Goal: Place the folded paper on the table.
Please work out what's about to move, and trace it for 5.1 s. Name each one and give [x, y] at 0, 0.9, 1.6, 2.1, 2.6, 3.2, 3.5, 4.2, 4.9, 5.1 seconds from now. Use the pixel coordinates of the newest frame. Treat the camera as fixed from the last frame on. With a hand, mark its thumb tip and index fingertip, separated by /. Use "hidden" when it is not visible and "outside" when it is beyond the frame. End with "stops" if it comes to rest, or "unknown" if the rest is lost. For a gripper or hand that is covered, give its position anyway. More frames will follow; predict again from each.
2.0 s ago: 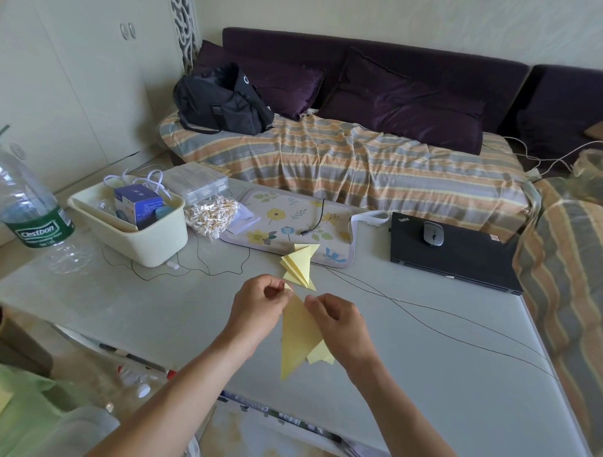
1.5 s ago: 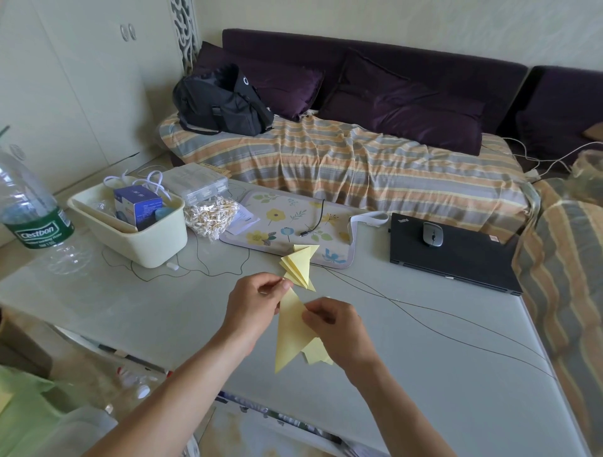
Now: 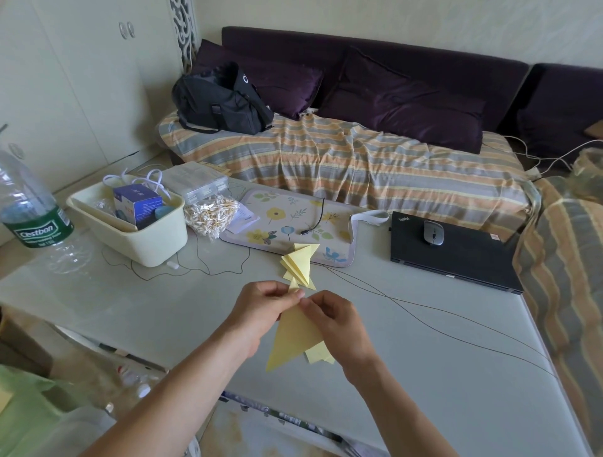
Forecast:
folded yellow paper triangle: [293, 333] [293, 333] [292, 331] [289, 325] [294, 333] [303, 338] [306, 330] [309, 331] [305, 312] [301, 309]
left hand: [303, 292]/[301, 298] [304, 287]/[300, 287] [292, 280]/[293, 284] [272, 277]/[279, 285] [298, 295]/[295, 296] [299, 314]/[300, 316] [296, 307]/[291, 318] [304, 307]/[301, 315] [298, 293]/[296, 305] [291, 290]/[290, 302]
right hand: [303, 298]/[302, 312] [305, 302]/[304, 313] [303, 303]/[301, 311] [306, 308]/[304, 315] [303, 303]/[303, 314] [314, 301]/[312, 310] [314, 302]/[314, 306] [308, 307]/[309, 312] [312, 301]/[310, 315] [306, 312]/[310, 325]

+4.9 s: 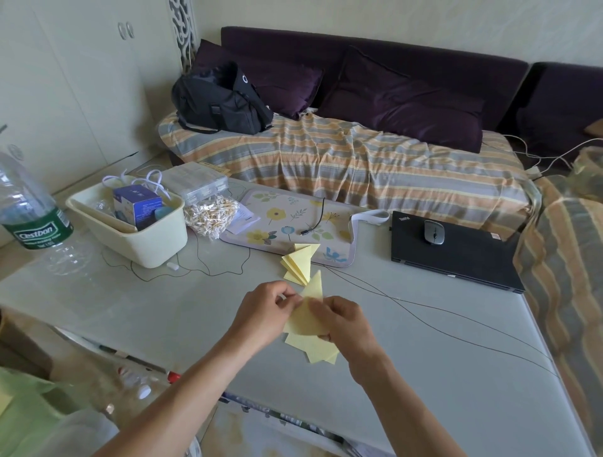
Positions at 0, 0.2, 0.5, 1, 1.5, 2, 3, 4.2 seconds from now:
folded yellow paper triangle: [306, 313] [302, 310] [296, 314] [298, 313] [300, 319] [305, 338] [291, 325] [298, 331]
left hand: [299, 294]/[297, 305] [292, 290]/[291, 303] [292, 289]/[292, 295] [286, 300]/[290, 300] [297, 288]/[292, 300] [293, 310]/[294, 314] [289, 296]/[293, 300] [297, 303]/[299, 304]
right hand: [313, 301]/[312, 316] [307, 313]/[311, 326] [306, 313]/[308, 320] [318, 312]/[313, 311] stops

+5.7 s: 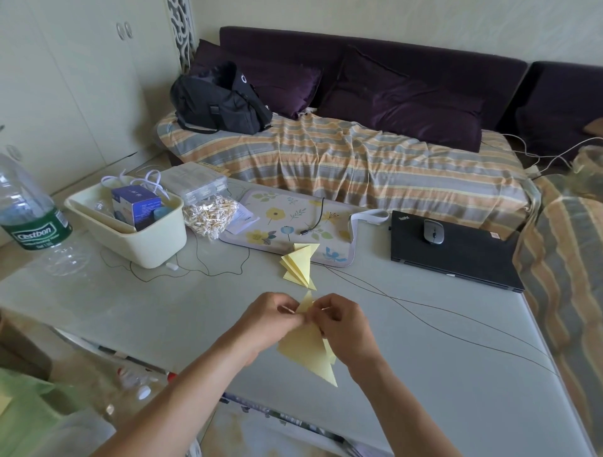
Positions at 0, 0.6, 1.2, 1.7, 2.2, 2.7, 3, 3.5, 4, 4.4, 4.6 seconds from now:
folded yellow paper triangle: [307, 347] [307, 353] [300, 338] [300, 334] [294, 330] [282, 316] [273, 314] [294, 283] [304, 266] stops
yellow square paper sheet: [314, 340] [314, 340] [314, 340] [314, 340] [314, 340] [314, 340] [314, 340] [314, 340] [314, 340] [302, 300] [307, 298]
left hand: [310, 316]/[306, 315] [302, 307]/[303, 311] [289, 312]/[292, 314] [293, 313]/[295, 314] [285, 312]/[287, 313] [255, 300]/[264, 303] [250, 299]/[254, 302] [256, 290]/[239, 281] [273, 304]/[272, 299] [281, 309]/[280, 305] [287, 315]/[280, 308]
right hand: [312, 310]/[310, 313] [311, 314]/[309, 320] [314, 317]/[310, 323] [313, 315]/[312, 319] [322, 310]/[320, 314] [333, 314]/[327, 317] [332, 300]/[329, 300] [326, 298]/[322, 297] [307, 323]/[320, 304] [302, 326]/[316, 305] [306, 325]/[311, 308]

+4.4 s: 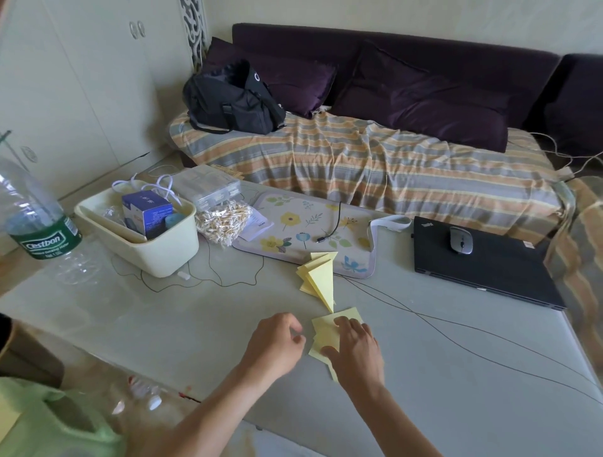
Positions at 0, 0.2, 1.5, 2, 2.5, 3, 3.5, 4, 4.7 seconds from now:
yellow square paper sheet: [334, 339] [342, 340] [386, 392] [386, 380] [398, 409] [386, 416] [379, 400] [377, 393] [393, 392]
left hand: [300, 329]/[298, 323] [306, 335]/[298, 326] [309, 311]/[316, 315] [320, 324]/[321, 321] [356, 310]/[341, 334] [357, 318]/[337, 341] [328, 328]/[326, 333] [333, 335]/[326, 320] [339, 327]/[338, 309]
right hand: [321, 345]/[335, 322] [326, 345]/[331, 326] [355, 334]/[345, 327] [360, 323]/[367, 321] [358, 330]/[349, 321] [353, 337]/[344, 331] [347, 334]/[338, 314] [340, 329]/[336, 332] [341, 328]/[344, 318]

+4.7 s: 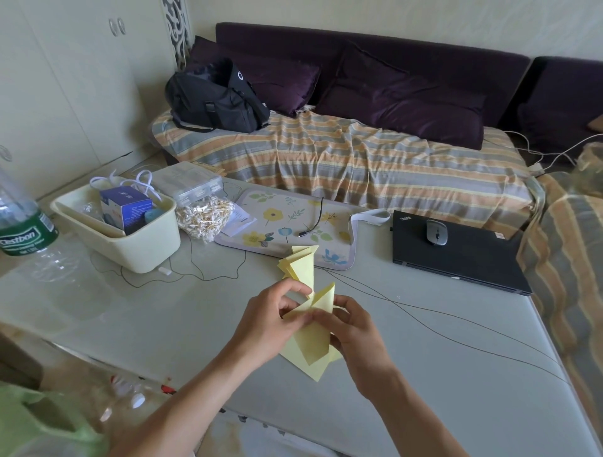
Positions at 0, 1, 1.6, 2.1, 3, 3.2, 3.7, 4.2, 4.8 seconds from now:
yellow square paper sheet: [314, 328] [302, 321] [303, 320] [303, 321] [307, 320] [307, 321] [301, 330] stops
left hand: [313, 312]/[313, 295] [306, 304]/[316, 300] [298, 298]/[313, 297] [303, 301]/[312, 295] [308, 305]/[315, 296] [307, 303]/[315, 296] [307, 306]/[310, 308] stops
right hand: [315, 313]/[319, 305] [320, 310]/[319, 309] [323, 304]/[318, 309] [326, 304]/[322, 316] [328, 302]/[325, 320] [328, 303]/[325, 317] [321, 305]/[320, 318] [334, 298]/[324, 308] [319, 305]/[320, 320]

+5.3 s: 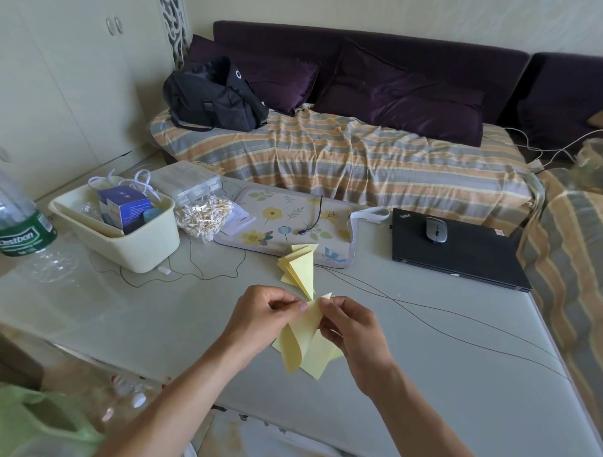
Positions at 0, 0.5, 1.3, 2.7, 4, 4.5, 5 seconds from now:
yellow square paper sheet: [302, 329] [305, 324] [316, 317] [301, 303] [302, 346] [301, 355] [303, 346]
left hand: [305, 304]/[305, 306] [300, 302]/[299, 305] [304, 300]/[311, 291] [284, 296]/[287, 291] [307, 307]/[306, 313] [309, 306]/[308, 308] [298, 297]/[300, 301]
right hand: [321, 302]/[318, 312] [318, 304]/[314, 315] [329, 299]/[324, 311] [314, 311]/[310, 322] [308, 317]/[308, 327] stops

